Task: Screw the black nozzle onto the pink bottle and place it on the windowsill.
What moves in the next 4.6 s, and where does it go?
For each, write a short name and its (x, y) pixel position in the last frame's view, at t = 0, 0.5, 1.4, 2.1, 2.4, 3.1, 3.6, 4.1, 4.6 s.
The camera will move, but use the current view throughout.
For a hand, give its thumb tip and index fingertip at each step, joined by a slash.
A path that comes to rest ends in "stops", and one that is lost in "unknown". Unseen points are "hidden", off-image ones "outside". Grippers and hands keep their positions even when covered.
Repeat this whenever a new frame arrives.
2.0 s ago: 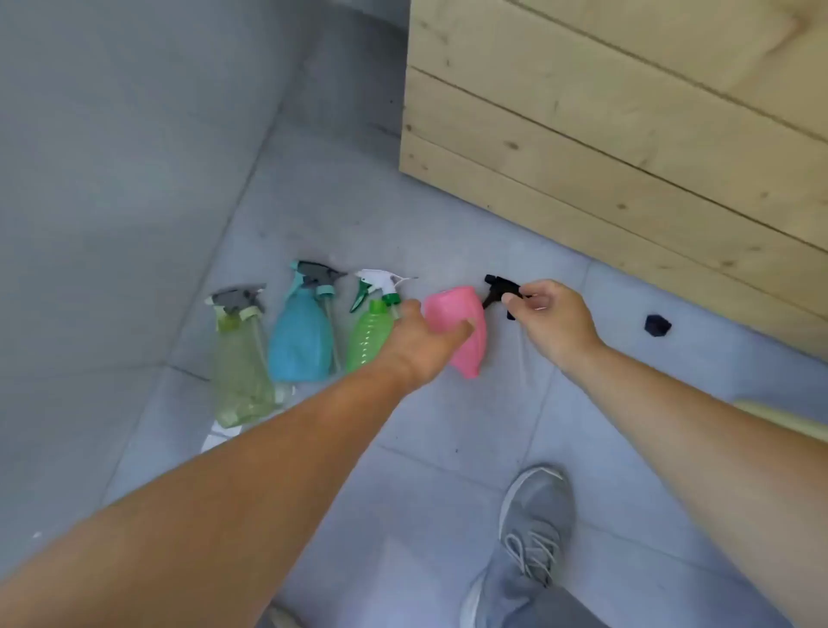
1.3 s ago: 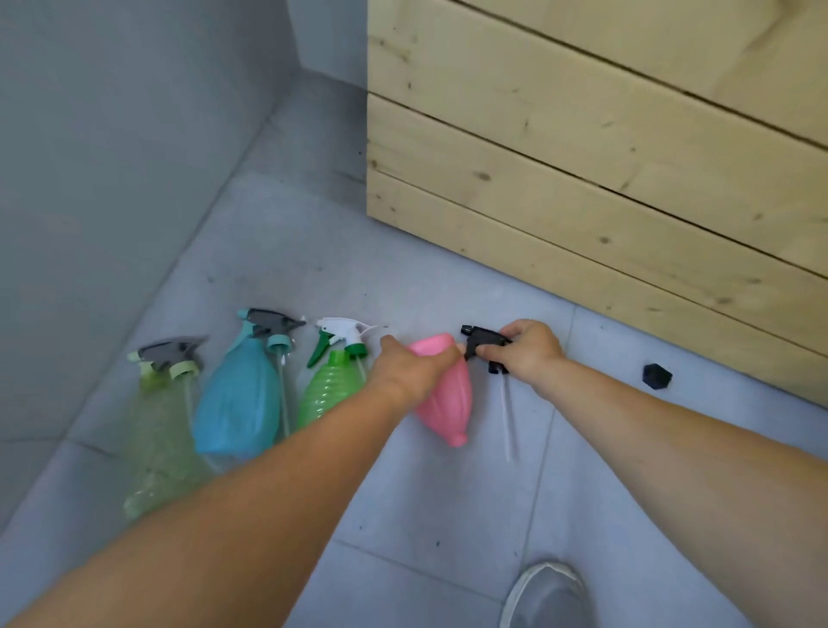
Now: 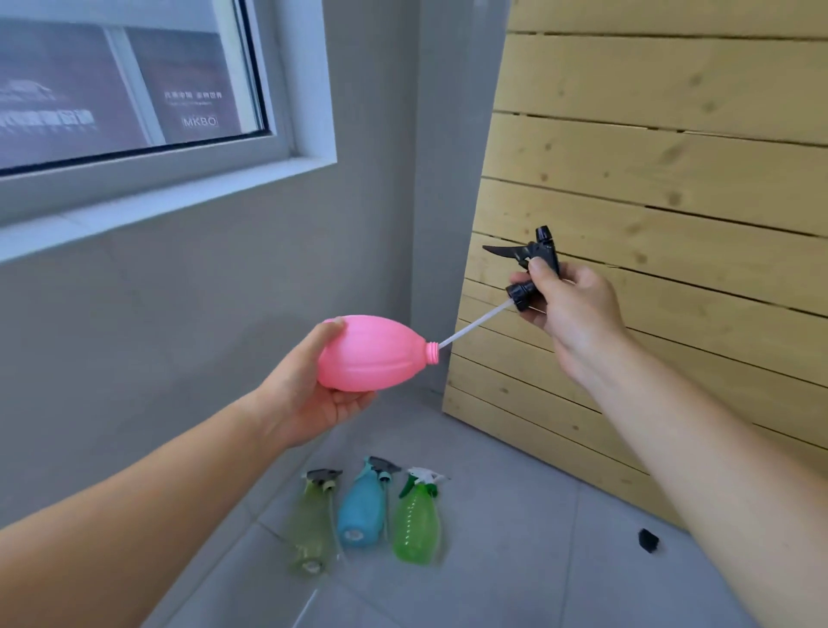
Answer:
pink bottle: (373, 354) (372, 353) (398, 368) (407, 371) (416, 376) (412, 366) (407, 367) (401, 367) (413, 373)
black spray nozzle: (536, 262) (469, 293) (488, 303) (488, 302) (494, 306) (493, 302) (488, 293) (482, 301) (454, 262)
left hand: (349, 327)/(354, 334) (339, 320)/(364, 333) (394, 414)/(382, 343) (412, 385)/(393, 358) (405, 372)/(393, 360) (423, 401)/(384, 345) (404, 359)/(386, 355) (408, 386)/(368, 349) (409, 370)/(413, 353)
right hand: (534, 260)/(530, 266) (472, 297)/(467, 296) (467, 339)/(465, 317) (469, 332)/(467, 319) (475, 333)/(476, 320) (475, 331)/(474, 316) (472, 315)/(461, 312) (465, 325)/(461, 325) (457, 291)/(451, 289)

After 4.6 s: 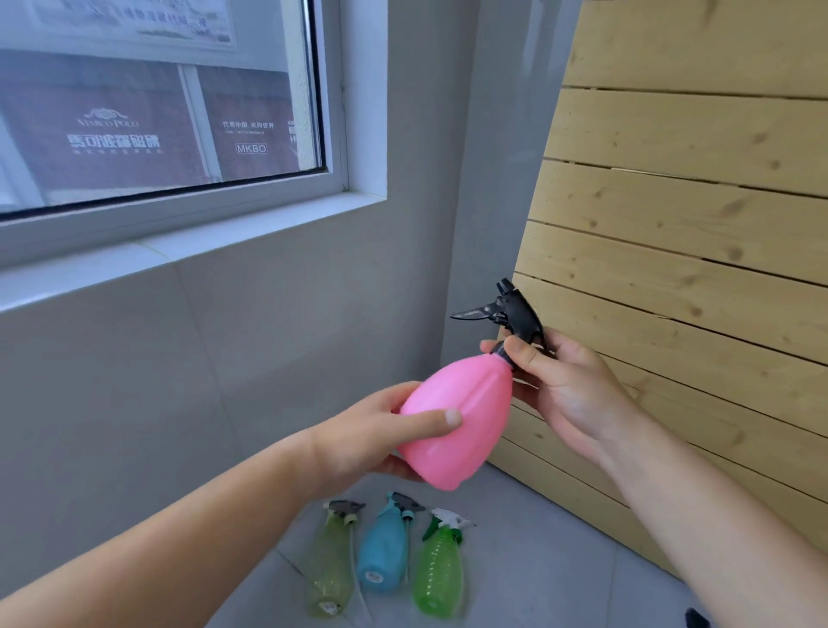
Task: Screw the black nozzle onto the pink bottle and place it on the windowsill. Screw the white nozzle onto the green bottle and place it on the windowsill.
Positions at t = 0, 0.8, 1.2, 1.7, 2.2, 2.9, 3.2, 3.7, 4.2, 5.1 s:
pink bottle: (459, 420) (327, 179) (302, 179) (302, 176) (307, 174) (297, 171) stops
black spray nozzle: (512, 315) (296, 54) (267, 80) (265, 82) (269, 83) stops
green ribbed bottle: (439, 575) (439, 575) (439, 575) (439, 575) (439, 575) (439, 575) (439, 575) (439, 575) (444, 505) (462, 449)
white nozzle with green trigger: (446, 521) (446, 521) (446, 521) (446, 521) (446, 521) (446, 521) (446, 521) (446, 521) (445, 517) (480, 425)
left hand: (460, 419)/(459, 398) (312, 163)/(297, 155) (291, 164)/(270, 152) (290, 162)/(270, 152) (288, 164)/(265, 149) (347, 280)/(338, 279) (412, 435)/(397, 432) (453, 534)/(432, 510) (461, 559)/(440, 536) (482, 503)/(461, 498)
right hand: (509, 340)/(502, 336) (321, 172)/(331, 138) (304, 174)/(305, 143) (303, 177)/(306, 144) (304, 182)/(316, 146) (399, 295)/(405, 287) (448, 440)/(454, 438) (455, 509)/(468, 510) (445, 519)/(461, 516) (483, 427)/(482, 432)

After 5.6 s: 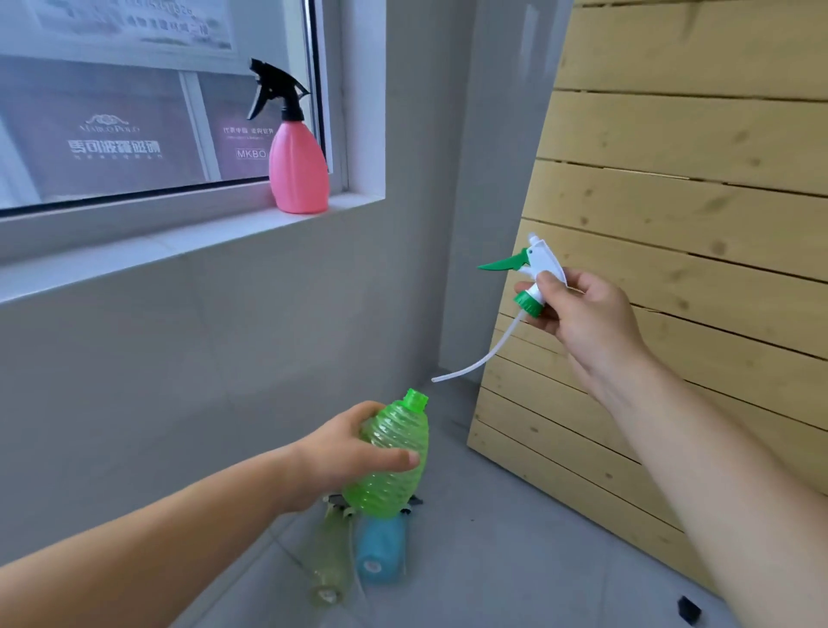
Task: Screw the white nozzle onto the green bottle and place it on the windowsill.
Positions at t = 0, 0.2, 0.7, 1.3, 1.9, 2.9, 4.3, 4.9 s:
green ribbed bottle: (389, 457) (380, 459) (412, 470) (406, 471) (408, 481) (410, 481) (406, 458) (409, 444)
white nozzle with green trigger: (540, 267) (524, 268) (461, 347) (453, 355) (459, 360) (469, 358) (461, 355) (455, 348)
left hand: (414, 463)/(404, 428) (412, 464)/(402, 420) (447, 482)/(435, 437) (440, 477)/(436, 438) (441, 474)/(449, 450) (429, 466)/(453, 446) (438, 451)/(436, 428) (445, 441)/(432, 413)
right hand: (542, 277)/(535, 274) (528, 281)/(519, 277) (465, 361)/(457, 361) (446, 394)/(440, 373) (456, 406)/(441, 375) (462, 408)/(447, 384) (433, 373)/(439, 375) (443, 383)/(441, 365)

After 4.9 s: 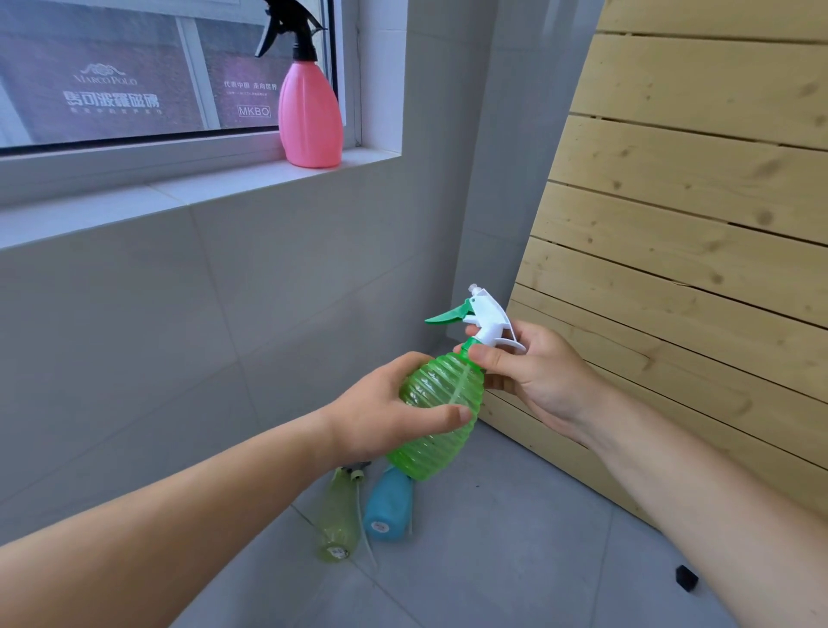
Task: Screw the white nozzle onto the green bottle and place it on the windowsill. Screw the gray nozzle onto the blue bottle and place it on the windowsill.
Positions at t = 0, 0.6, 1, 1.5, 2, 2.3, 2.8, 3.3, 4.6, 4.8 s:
green ribbed bottle: (437, 414) (442, 403) (443, 394) (400, 300) (259, 121) (233, 117) stops
white nozzle with green trigger: (486, 315) (487, 290) (487, 292) (391, 175) outside outside (198, 8) (199, 15) stops
blue bottle: (388, 506) (388, 506) (388, 506) (388, 506) hidden hidden hidden hidden (402, 493) (403, 503)
left hand: (468, 412)/(453, 383) (468, 404)/(457, 386) (472, 401)/(437, 380) (399, 279)/(393, 265) (245, 114)/(243, 95) (222, 104)/(216, 90) (214, 109)/(204, 102) (254, 132)/(227, 124) (424, 491)/(393, 478) (420, 504)/(389, 485)
right hand: (466, 352)/(463, 334) (483, 331)/(467, 317) (476, 330)/(469, 321) (424, 308)/(412, 272) (267, 114)/(265, 57) (237, 105)/(242, 84) (246, 119)/(241, 92) (346, 202)/(341, 198) (405, 453)/(420, 455) (401, 456)/(418, 458)

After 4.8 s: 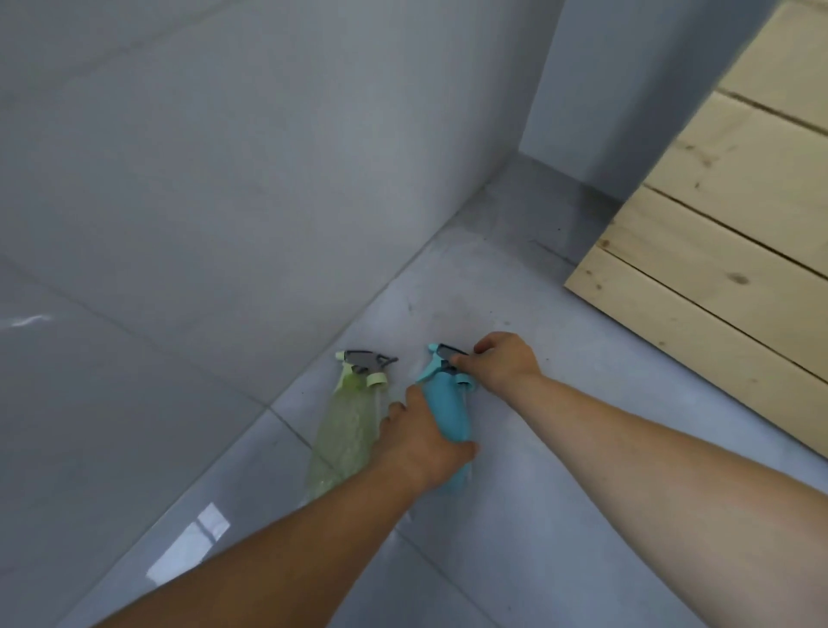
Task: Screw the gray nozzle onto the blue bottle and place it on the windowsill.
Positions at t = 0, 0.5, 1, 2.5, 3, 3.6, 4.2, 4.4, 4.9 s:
blue bottle: (449, 427) (456, 438) (515, 412) hidden hidden hidden hidden hidden hidden
gray nozzle with blue trigger: (450, 359) (463, 372) (586, 286) hidden hidden hidden hidden hidden hidden
left hand: (480, 445)/(428, 401) (485, 453)/(433, 409) (553, 437)/(485, 374) unknown
right hand: (446, 356)/(473, 355) (458, 381)/(479, 382) (572, 284)/(597, 288) unknown

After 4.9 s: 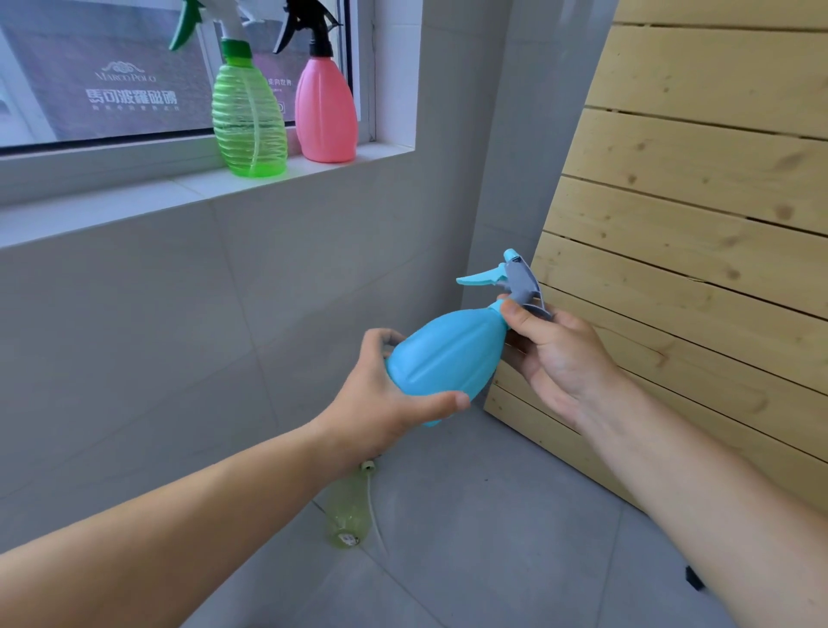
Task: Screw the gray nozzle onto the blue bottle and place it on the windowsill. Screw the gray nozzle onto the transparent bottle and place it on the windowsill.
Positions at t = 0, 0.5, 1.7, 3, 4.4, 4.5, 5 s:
blue bottle: (448, 361) (448, 368) (292, 208) (139, 127) hidden hidden hidden
gray nozzle with blue trigger: (517, 280) (512, 268) (256, 29) outside hidden hidden hidden
left hand: (465, 399)/(417, 348) (452, 371)/(449, 352) (264, 195)/(275, 184) (111, 102)/(77, 89) (363, 479)/(335, 483) (367, 485)/(334, 491) (364, 496)/(342, 504)
right hand: (500, 305)/(495, 299) (503, 297)/(494, 294) (314, 211)/(318, 158) (159, 125)/(184, 82) (367, 446)/(379, 444) (362, 450)/(375, 446) (355, 463)/(373, 467)

